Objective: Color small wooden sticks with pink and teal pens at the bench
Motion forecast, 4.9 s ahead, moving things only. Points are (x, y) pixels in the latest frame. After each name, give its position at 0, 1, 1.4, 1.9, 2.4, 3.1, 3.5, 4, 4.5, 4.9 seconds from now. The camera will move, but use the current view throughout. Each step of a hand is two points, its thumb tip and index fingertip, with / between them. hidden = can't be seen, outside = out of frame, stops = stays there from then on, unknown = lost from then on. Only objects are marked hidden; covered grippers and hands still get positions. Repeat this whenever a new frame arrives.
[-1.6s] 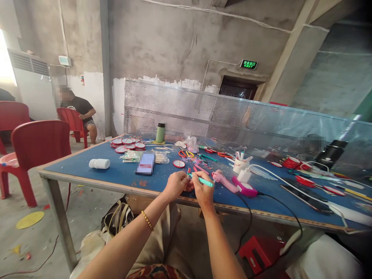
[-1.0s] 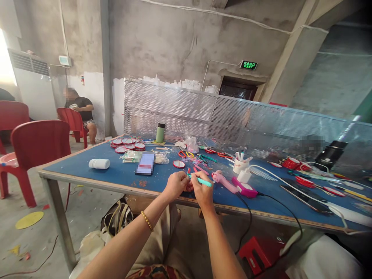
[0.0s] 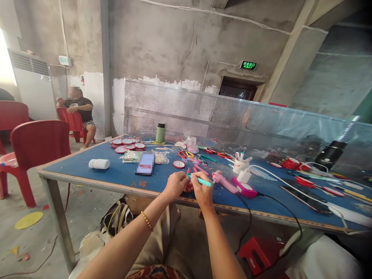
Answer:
teal marker pen: (202, 181) (202, 181) (202, 180) (203, 181) (202, 180) (208, 182) (207, 181) (194, 187) (193, 174) (192, 169)
small wooden stick with pink and teal bands: (188, 174) (188, 174) (188, 174) (188, 174) (188, 174) (185, 170) (181, 187) (167, 181) (176, 172) (176, 169)
left hand: (188, 178)/(186, 184) (190, 177)/(188, 184) (190, 178)/(187, 184) (190, 177)/(188, 184) (190, 177)/(188, 184) (189, 171)/(187, 176) (187, 186)/(185, 192) (173, 181)/(173, 187) (180, 177)/(178, 179) (183, 173)/(182, 175)
right hand: (193, 174)/(192, 179) (194, 174)/(192, 178) (193, 173)/(192, 178) (194, 174)/(192, 178) (193, 174)/(192, 179) (198, 172)/(196, 177) (197, 172)/(195, 178) (182, 178)/(181, 182) (183, 167)/(183, 172) (183, 163)/(184, 169)

